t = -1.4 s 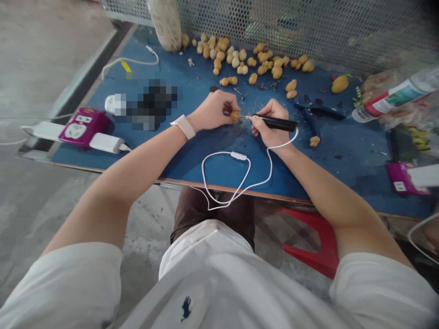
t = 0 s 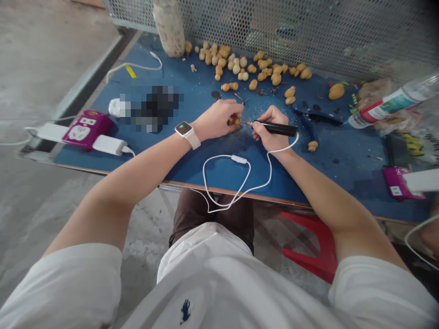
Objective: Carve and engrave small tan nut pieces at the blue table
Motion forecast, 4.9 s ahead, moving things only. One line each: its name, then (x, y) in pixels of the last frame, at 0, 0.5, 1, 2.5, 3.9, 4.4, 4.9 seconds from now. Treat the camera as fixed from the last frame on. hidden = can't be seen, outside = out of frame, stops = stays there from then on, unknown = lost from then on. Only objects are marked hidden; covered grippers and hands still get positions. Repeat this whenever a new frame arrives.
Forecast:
black corded engraving pen: (274, 128) (274, 128) (273, 128) (272, 129) (271, 129) (275, 127) (265, 133)

